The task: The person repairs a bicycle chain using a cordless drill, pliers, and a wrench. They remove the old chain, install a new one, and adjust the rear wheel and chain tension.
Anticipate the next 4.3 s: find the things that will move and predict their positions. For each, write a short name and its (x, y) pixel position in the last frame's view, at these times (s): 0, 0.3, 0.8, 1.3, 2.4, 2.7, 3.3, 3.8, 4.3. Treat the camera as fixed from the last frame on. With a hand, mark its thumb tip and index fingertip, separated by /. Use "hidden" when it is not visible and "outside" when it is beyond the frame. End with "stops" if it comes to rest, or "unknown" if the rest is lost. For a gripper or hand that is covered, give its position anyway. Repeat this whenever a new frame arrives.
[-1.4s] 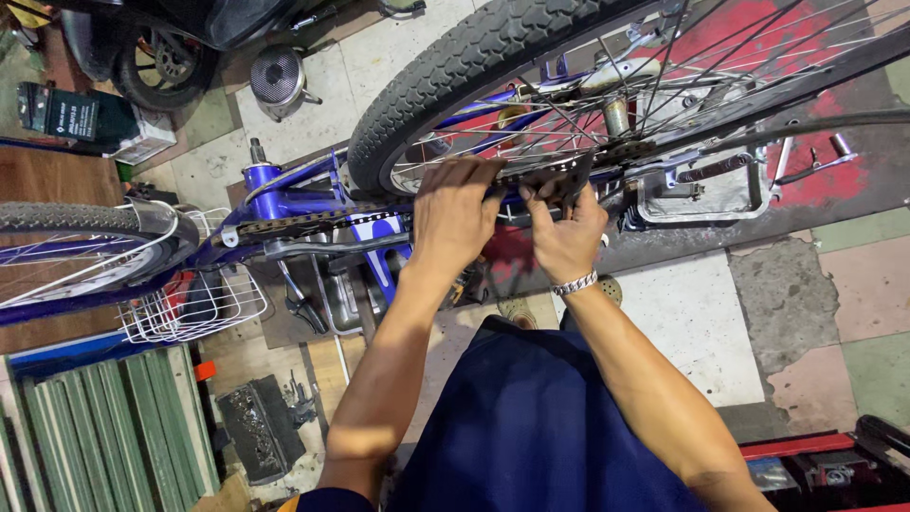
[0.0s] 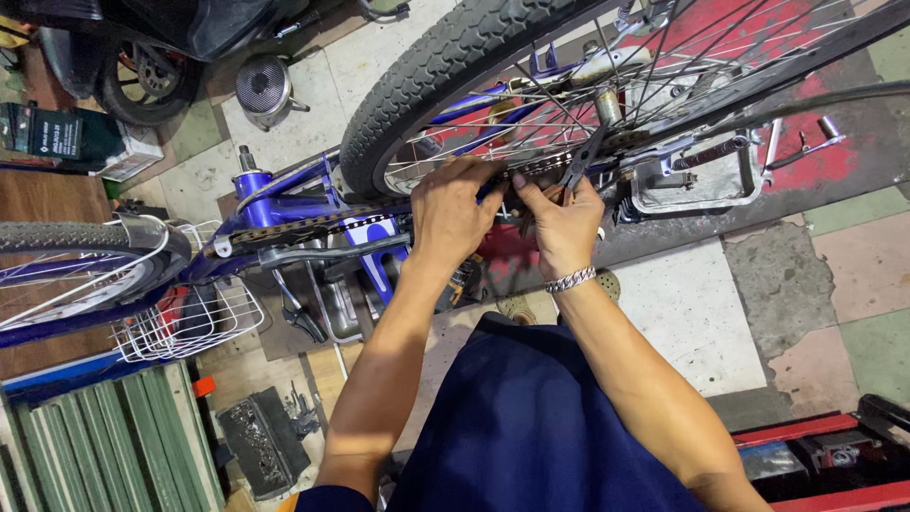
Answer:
pliers with reddish handles: (572, 181) (571, 181) (572, 181) (573, 181) (575, 182) (565, 201) (529, 244) stops
right hand: (519, 178)/(537, 174) (518, 180)/(536, 176) (518, 180)/(535, 172) (520, 184)/(540, 175) (525, 181)/(540, 175) (544, 214)/(542, 201) (530, 242)/(507, 251) (532, 243)/(514, 256) (530, 240)/(518, 263)

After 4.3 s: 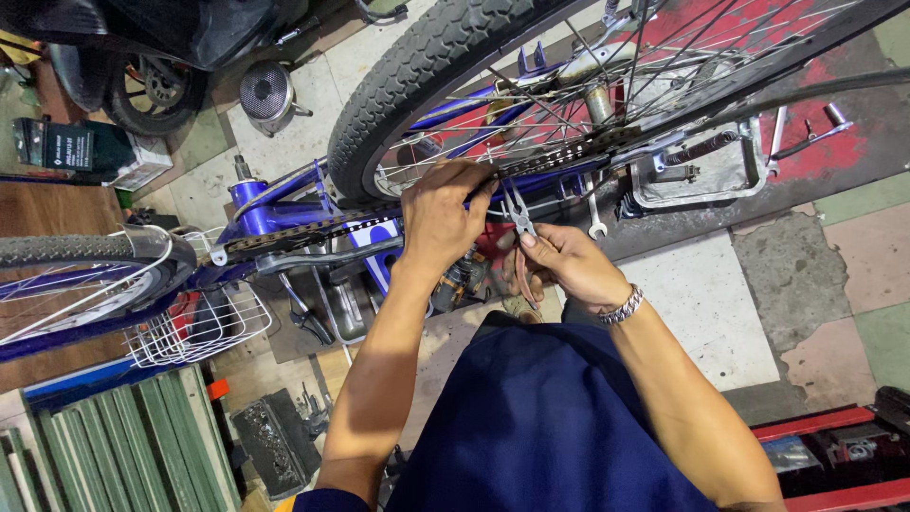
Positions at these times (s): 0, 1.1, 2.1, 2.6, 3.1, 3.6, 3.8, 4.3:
pliers with reddish handles: (525, 239) (537, 239) (525, 298) (520, 316) (646, 292) (738, 245) (762, 191) (736, 142)
right hand: (525, 236)/(514, 260) (538, 239)/(516, 253) (536, 289)/(509, 292) (537, 306)/(514, 312) (647, 298)/(637, 294) (721, 238)/(721, 249) (739, 188)/(743, 196) (722, 190)/(725, 182)

